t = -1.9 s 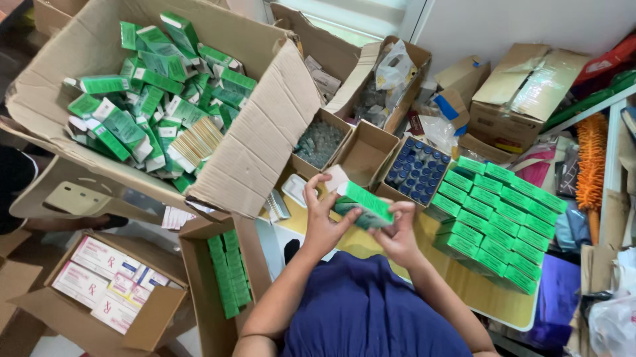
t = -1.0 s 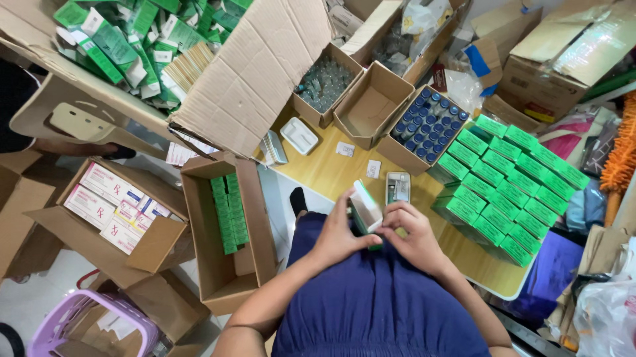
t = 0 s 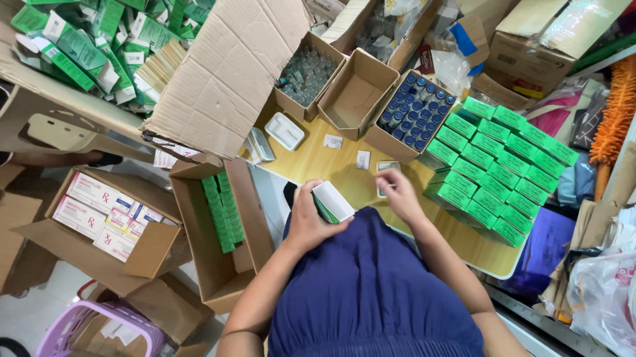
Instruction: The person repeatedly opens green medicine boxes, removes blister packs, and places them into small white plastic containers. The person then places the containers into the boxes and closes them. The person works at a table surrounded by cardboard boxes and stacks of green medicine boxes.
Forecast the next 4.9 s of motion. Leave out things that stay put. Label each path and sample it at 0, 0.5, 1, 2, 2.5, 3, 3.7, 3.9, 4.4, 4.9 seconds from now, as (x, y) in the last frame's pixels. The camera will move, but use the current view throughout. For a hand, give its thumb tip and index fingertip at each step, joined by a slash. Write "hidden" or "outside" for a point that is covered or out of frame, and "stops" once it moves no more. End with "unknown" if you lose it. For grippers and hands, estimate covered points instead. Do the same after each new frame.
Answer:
green medicine box: (331, 203) (330, 198) (334, 197) (342, 206) (345, 212) (347, 214) (349, 208) (368, 196) (427, 173) (417, 168)
white plastic tray with vials: (387, 175) (381, 182) (362, 177) (352, 191) (347, 199) hidden hidden hidden hidden hidden
left hand: (349, 219)/(321, 181) (345, 214)/(320, 177) (341, 213)/(326, 173) (363, 222)/(320, 158) (357, 211)/(348, 183) (369, 218)/(341, 172) (371, 216)/(341, 171) (382, 225)/(352, 166) (382, 210)/(362, 161) (347, 199)/(329, 166)
right hand: (377, 182)/(376, 176) (383, 181)/(398, 181) (366, 182)/(366, 162) (370, 179)/(352, 179) (378, 174)/(371, 168) (352, 194)/(345, 191) (358, 203)/(349, 190) (368, 210)/(367, 187) (429, 183)/(428, 164) (407, 180)/(418, 157)

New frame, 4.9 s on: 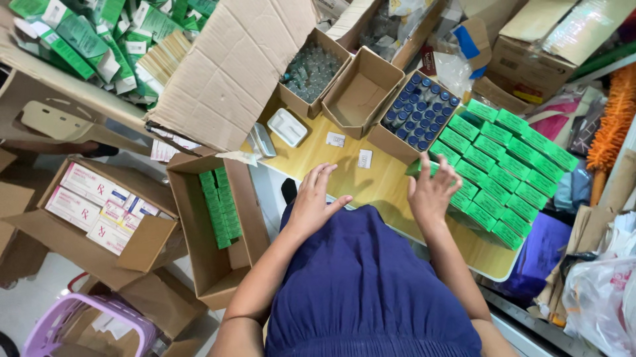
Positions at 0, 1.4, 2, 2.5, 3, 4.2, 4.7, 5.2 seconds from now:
green medicine box: (421, 170) (437, 172) stops
white plastic tray: (287, 127) (301, 154) (296, 146) (306, 140) (250, 167) (331, 156) (295, 155) (296, 156)
white plastic tray: hidden hidden (390, 129) (350, 135) (318, 141) stops
clear glass ampoule: hidden hidden hidden hidden hidden (332, 156) (305, 158) (304, 159)
small white paper packet: (365, 159) (365, 159) (365, 159) (365, 159) (365, 159) hidden (348, 153) (334, 149)
left hand: (350, 198)/(333, 165) (313, 171)/(297, 136) (306, 157)/(284, 136) (288, 135)/(317, 132) (224, 160)/(254, 145) (317, 136)/(337, 137) (308, 160)/(297, 138) (282, 143)/(291, 135)
right hand: (410, 181)/(422, 158) (311, 160)/(310, 157) (401, 129)/(399, 129) (316, 158)/(314, 152) (292, 88)/(291, 81) (340, 138)/(333, 129) (344, 157)/(350, 146) (335, 152)/(342, 145)

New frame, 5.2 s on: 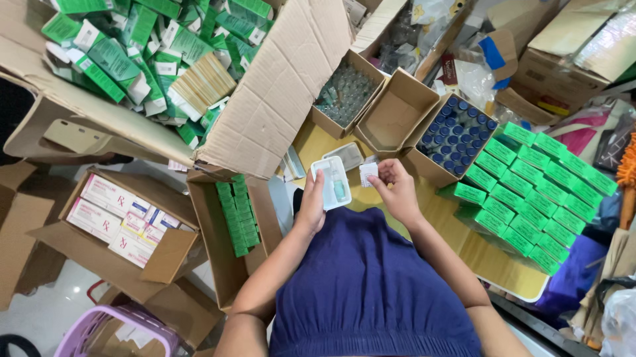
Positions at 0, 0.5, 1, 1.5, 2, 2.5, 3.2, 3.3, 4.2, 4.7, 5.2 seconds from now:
white plastic tray: (331, 182) (319, 180) (326, 184) (360, 185) (385, 201) (358, 190) (373, 200) (369, 198) (282, 206) (321, 191) (328, 182)
white plastic tray: (345, 157) (345, 157) (345, 157) (345, 157) (345, 157) (345, 157) (345, 157) (345, 157) (341, 158) (344, 172) (364, 172)
clear glass ampoule: (339, 185) (327, 184) (334, 188) (367, 191) (390, 214) (365, 197) (380, 212) (377, 209) hidden hidden hidden
blue-capped vial: hidden hidden hidden (418, 171) (381, 204) (351, 197) (365, 205) (361, 202) hidden hidden hidden
small white paper packet: (369, 175) (388, 190) (388, 190) (388, 190) (389, 189) (389, 188) (376, 196) (369, 196) (279, 208) (319, 193) (325, 184)
left hand: (317, 170)/(324, 160) (304, 168)/(313, 160) (314, 173)/(320, 163) (350, 170)/(359, 161) (365, 177)/(391, 183) (357, 203)/(353, 166) (378, 207)/(375, 179) (376, 207)/(371, 179) (293, 211)/(279, 190) (329, 201)/(313, 173) (335, 192)/(326, 165)
right hand: (371, 179)/(378, 172) (407, 180)/(409, 174) (446, 167)/(436, 158) (434, 179)/(431, 168) (376, 200)/(385, 191) (389, 195)/(394, 177) (384, 203)/(387, 180) (402, 194)/(403, 178) (343, 173)/(343, 171) (340, 176)/(342, 175) (357, 188)/(360, 184)

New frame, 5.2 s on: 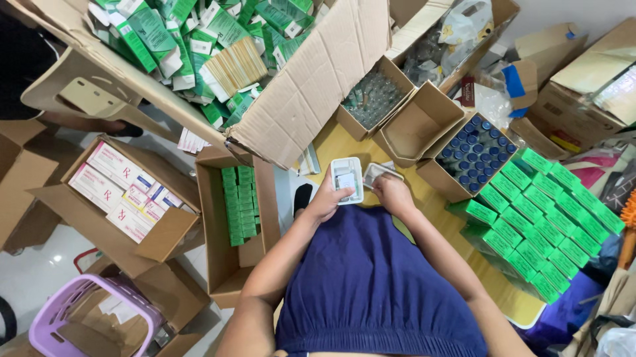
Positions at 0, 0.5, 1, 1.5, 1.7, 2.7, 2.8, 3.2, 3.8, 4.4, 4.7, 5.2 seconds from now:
green medicine box: (149, 28) (149, 28) (149, 28) (152, 29) (155, 30) (390, 212) (403, 228) (407, 241) (397, 256) (403, 257) (406, 261) (404, 268)
white plastic tray: (347, 180) (357, 171) (357, 144) (354, 151) (351, 151) (447, 196) (459, 207) (466, 200) (438, 209) (446, 201) (445, 206) (443, 218)
blue-capped vial: hidden hidden (348, 150) (346, 155) (343, 154) (436, 201) hidden hidden hidden hidden hidden hidden
small white paper packet: (346, 181) (353, 171) (357, 144) (355, 152) (352, 153) (447, 197) (460, 207) (464, 200) (438, 207) (445, 201) (444, 206) (442, 216)
left hand: (353, 191)/(347, 163) (361, 176)/(355, 151) (224, 23)/(221, 28) (179, 41)/(130, 36) (177, 31)/(136, 41) (371, 186)/(398, 177) (379, 201)/(385, 174) (401, 219)/(397, 196) (389, 232)/(369, 187) (396, 237)/(390, 194) (402, 241)/(400, 207) (402, 242)/(398, 219)
right hand: (373, 191)/(376, 187) (366, 172)/(356, 165) (358, 142)/(351, 137) (357, 149)/(354, 142) (353, 149)/(350, 144) (456, 193)/(434, 175) (469, 202)/(445, 184) (475, 199)/(460, 176) (443, 205)/(416, 193) (453, 200)/(434, 178) (450, 204)/(431, 184) (447, 217)/(428, 195)

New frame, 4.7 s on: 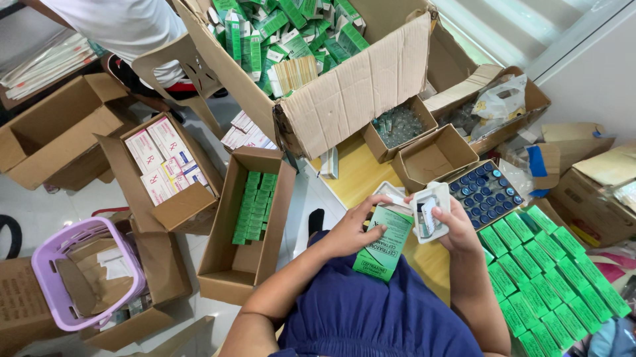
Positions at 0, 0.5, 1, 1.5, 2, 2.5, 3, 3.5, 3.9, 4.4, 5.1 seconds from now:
green medicine box: (384, 240) (381, 244) (380, 245) (384, 247) (386, 248) (385, 250) (385, 252) (387, 253) (388, 255) (376, 259) (383, 224)
white plastic tray: (430, 212) (426, 220) (425, 220) (433, 220) (434, 228) (430, 234) (431, 237) (432, 243) (435, 249) (421, 239) (455, 218)
small white paper packet: (429, 213) (425, 220) (424, 221) (432, 220) (433, 229) (430, 236) (430, 240) (432, 247) (438, 253) (421, 241) (455, 221)
left hand: (385, 229)/(390, 199) (385, 229)/(386, 207) (384, 232)/(387, 198) (384, 239)/(389, 206) (386, 241)/(384, 201) (386, 246)/(392, 207) (385, 247)/(393, 218) (387, 254)/(392, 209) (387, 248)/(389, 226) (375, 248)/(390, 233) (369, 211)/(390, 221)
right hand: (434, 209)/(422, 192) (429, 217)/(418, 199) (429, 218)/(414, 200) (436, 218)/(419, 201) (440, 227)/(418, 213) (435, 236)/(413, 220) (437, 242)/(422, 228) (439, 248)/(423, 233) (446, 252)/(425, 240) (429, 236)/(411, 220) (464, 217)/(451, 202)

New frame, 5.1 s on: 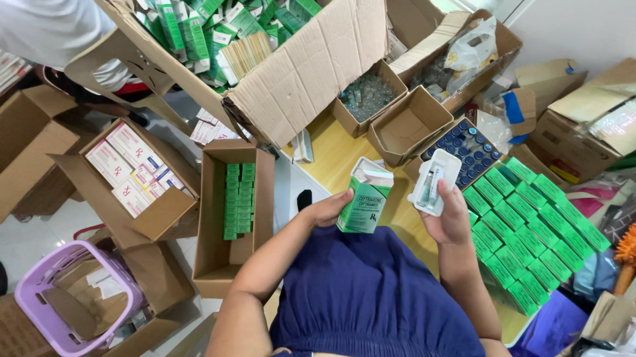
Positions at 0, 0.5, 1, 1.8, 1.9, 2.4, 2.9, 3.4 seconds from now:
green medicine box: (365, 200) (374, 221) (379, 222) (370, 224) (371, 224) (372, 221) (376, 223) (374, 229)
white plastic tray: (434, 182) (422, 186) (412, 178) (403, 182) (397, 182) (377, 197) hidden hidden
small white paper packet: (435, 185) (421, 185) (408, 177) (395, 184) (389, 187) hidden hidden hidden
left hand: (349, 189)/(373, 194) (371, 218)/(383, 213) (374, 224)/(392, 202) (363, 222)/(361, 190) (365, 221)/(361, 191) (365, 221)/(361, 190) (368, 225)/(371, 207) (367, 226)/(363, 194)
right hand: (443, 180)/(429, 166) (425, 186)/(417, 169) (415, 177)/(412, 158) (400, 184)/(412, 164) (392, 193)/(413, 163) (384, 204)/(387, 178) (409, 198)/(405, 189) (392, 213)/(394, 209)

